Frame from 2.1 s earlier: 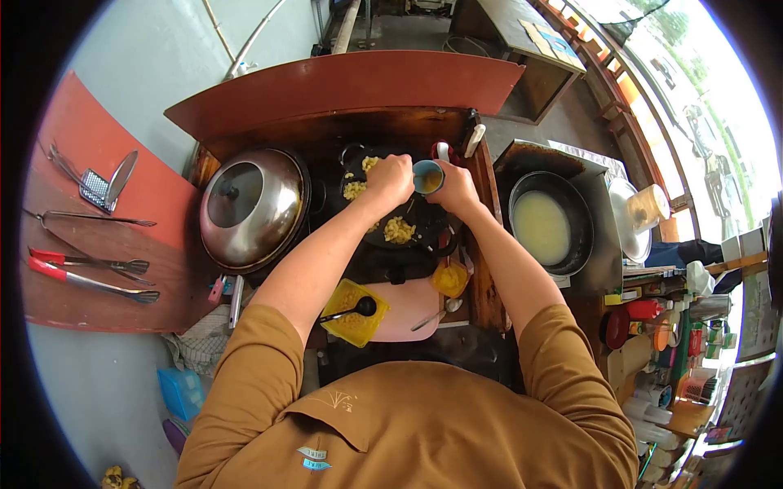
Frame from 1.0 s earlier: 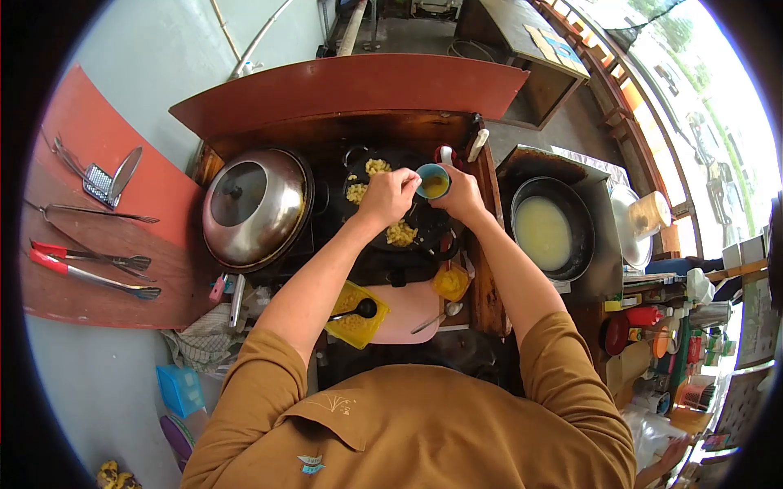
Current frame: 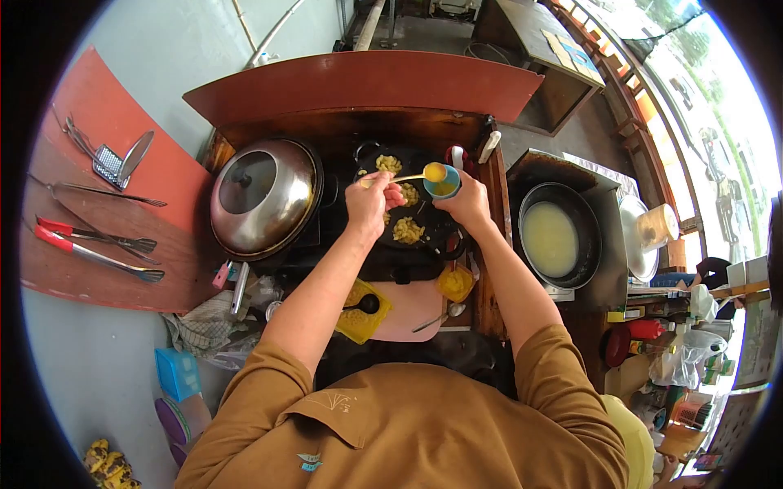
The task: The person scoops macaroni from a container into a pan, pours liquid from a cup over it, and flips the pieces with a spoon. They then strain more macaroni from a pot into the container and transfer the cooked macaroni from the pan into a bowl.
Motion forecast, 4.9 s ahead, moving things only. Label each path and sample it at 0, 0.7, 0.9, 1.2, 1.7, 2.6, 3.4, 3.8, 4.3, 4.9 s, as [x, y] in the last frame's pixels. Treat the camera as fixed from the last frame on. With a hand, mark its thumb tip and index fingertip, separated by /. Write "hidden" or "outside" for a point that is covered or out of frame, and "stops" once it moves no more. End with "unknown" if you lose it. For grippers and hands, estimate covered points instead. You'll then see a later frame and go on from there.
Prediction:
light blue plastic cup: [443, 182] [456, 194] [453, 196] [430, 193] [399, 186] [405, 180] [405, 184] [404, 185] [406, 179] [433, 184]
long gold spoon: [414, 177] [398, 178] [380, 185] [407, 200] [382, 203] [353, 180] [395, 193] [389, 199] [371, 178] [344, 175]
left hand: [386, 172]/[392, 176] [389, 198]/[388, 192] [363, 187]/[368, 187] [389, 203]/[395, 202] [362, 203]/[372, 203] [344, 197]/[343, 190] [381, 201]/[384, 198] [363, 194]/[373, 194] [345, 181]/[352, 180] [324, 179]/[331, 177]
right hand: [438, 203]/[448, 174] [452, 215]/[463, 187] [450, 217]/[460, 190] [432, 213]/[439, 179] [404, 204]/[405, 171] [407, 201]/[414, 170] [411, 201]/[411, 168] [411, 204]/[412, 170] [404, 202]/[418, 174] [429, 209]/[445, 175]

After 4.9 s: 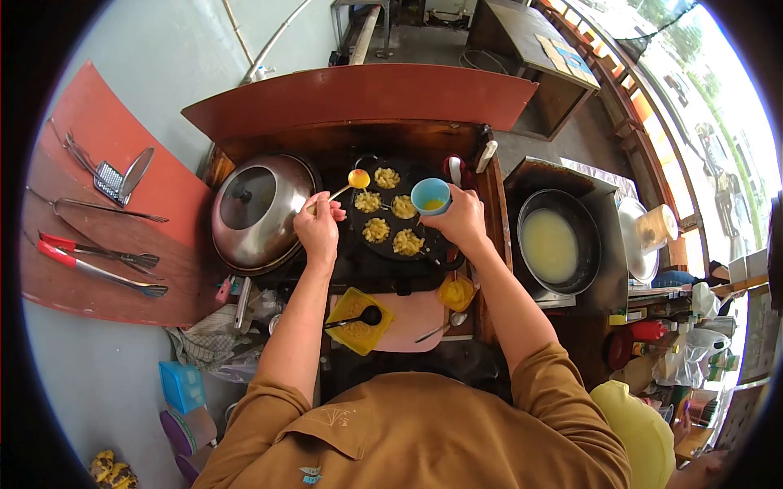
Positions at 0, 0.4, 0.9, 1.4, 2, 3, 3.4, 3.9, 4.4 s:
light blue plastic cup: [431, 197] [441, 206] [450, 219] [451, 225] [430, 201] [412, 169] [423, 173] [427, 177] [412, 180]
long gold spoon: [343, 189] [338, 189] [347, 177] [359, 188] [403, 208] [388, 170] [370, 161] [376, 167] [403, 188]
left hand: [323, 194]/[330, 192] [316, 196]/[322, 194] [327, 183]/[331, 182] [347, 205]/[349, 198] [383, 213]/[389, 210] [362, 173]/[369, 173] [357, 164]/[360, 163] [369, 176]/[369, 170] [394, 189]/[397, 188]
right hand: [427, 221]/[442, 187] [434, 230]/[450, 194] [442, 243]/[460, 207] [445, 249]/[459, 214] [431, 223]/[439, 186] [410, 190]/[424, 164] [420, 196]/[436, 173] [428, 202]/[441, 175] [419, 198]/[420, 167]

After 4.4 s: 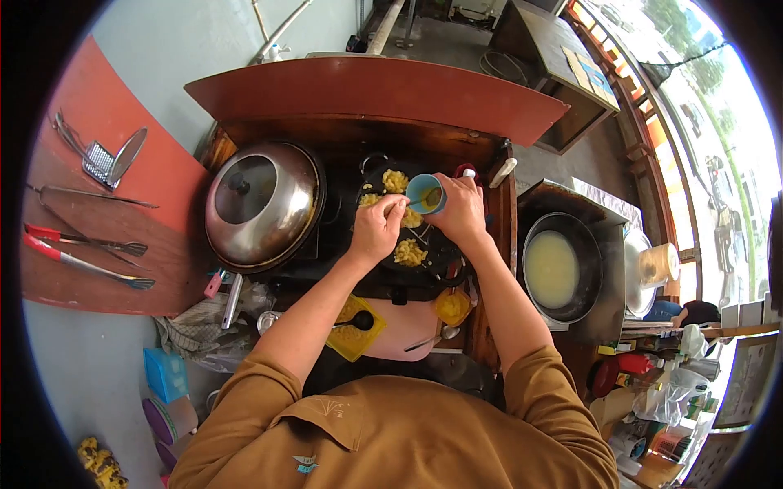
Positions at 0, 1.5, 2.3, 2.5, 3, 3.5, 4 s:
light blue plastic cup: [426, 194] [442, 235] [413, 332] stops
long gold spoon: [415, 202] [388, 167] [377, 235] [379, 242] [375, 246] [357, 247] [361, 254]
left hand: [405, 202]/[408, 201] [375, 178]/[377, 172] [361, 243]/[362, 236] [362, 257]/[367, 250] [365, 254]/[370, 249] [345, 244]/[349, 245] [344, 253]/[348, 253]
right hand: [430, 213]/[435, 180] [432, 258]/[454, 224] [401, 342]/[420, 322] [402, 339]/[422, 320] [413, 356]/[434, 334] [471, 353]/[474, 346] [475, 351]/[478, 348]

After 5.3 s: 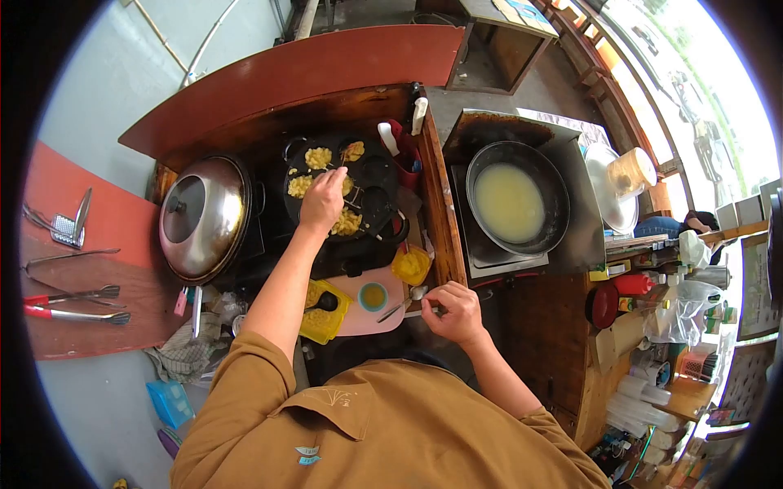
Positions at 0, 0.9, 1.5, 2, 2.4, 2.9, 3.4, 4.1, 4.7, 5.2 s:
long gold spoon: [341, 161] [298, 232] [297, 230] [297, 223] [306, 232] [306, 231] [306, 233] [341, 160] [294, 207] [312, 228]
left hand: [339, 179]/[343, 169] [278, 249]/[284, 243] [291, 252]/[294, 243] [289, 245]/[291, 236] [295, 244]/[300, 241] [295, 245]/[300, 243] [289, 246]/[293, 242] [333, 170]/[335, 163] [279, 219]/[282, 216] [297, 260]/[304, 246]

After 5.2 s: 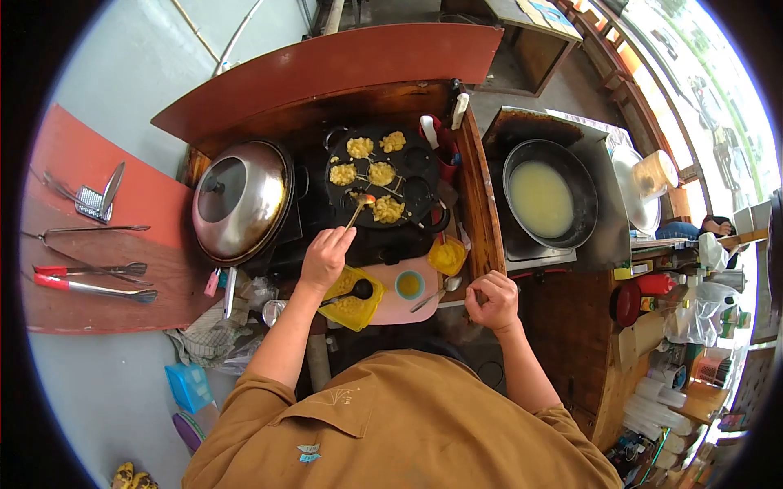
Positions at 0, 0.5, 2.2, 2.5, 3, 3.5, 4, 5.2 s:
long gold spoon: [358, 211] [381, 212] [385, 186] [375, 195] [373, 196] [366, 215] [364, 217] [404, 163]
yellow macaroni patty: [388, 209] [388, 209] [388, 210] [389, 210] [388, 210] [391, 208] [388, 205] [421, 156]
left hand: [341, 242]/[349, 229] [360, 236]/[370, 224] [391, 172]/[385, 173] [366, 185]/[363, 190] [366, 182]/[364, 189] [345, 206]/[352, 210] [343, 215]/[349, 216] [387, 152]/[392, 155]

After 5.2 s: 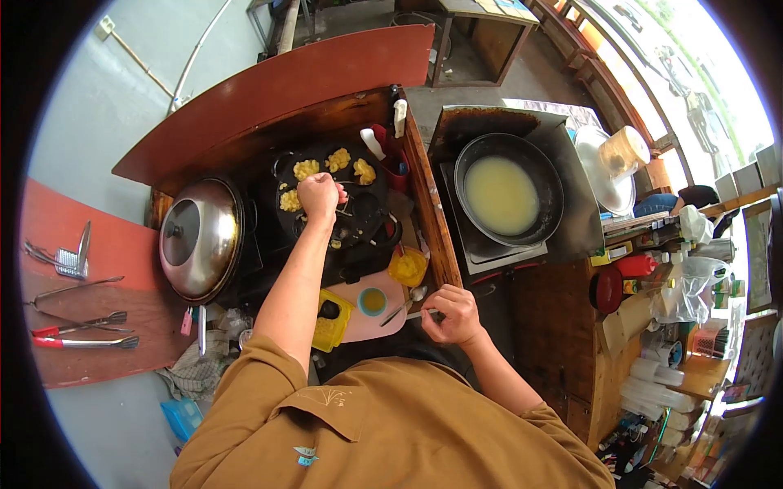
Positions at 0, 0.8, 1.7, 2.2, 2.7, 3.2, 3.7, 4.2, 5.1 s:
long gold spoon: [346, 182] [347, 171] [362, 200] [343, 184] [342, 169] [352, 180] [337, 180] [305, 243] [299, 243]
left hand: [328, 174]/[334, 176] [338, 172]/[339, 168] [339, 192]/[338, 204] [323, 178]/[326, 192] [332, 178]/[328, 181] [343, 186]/[342, 185] [316, 184]/[322, 186] [289, 262]/[291, 258] [288, 256]/[293, 253]

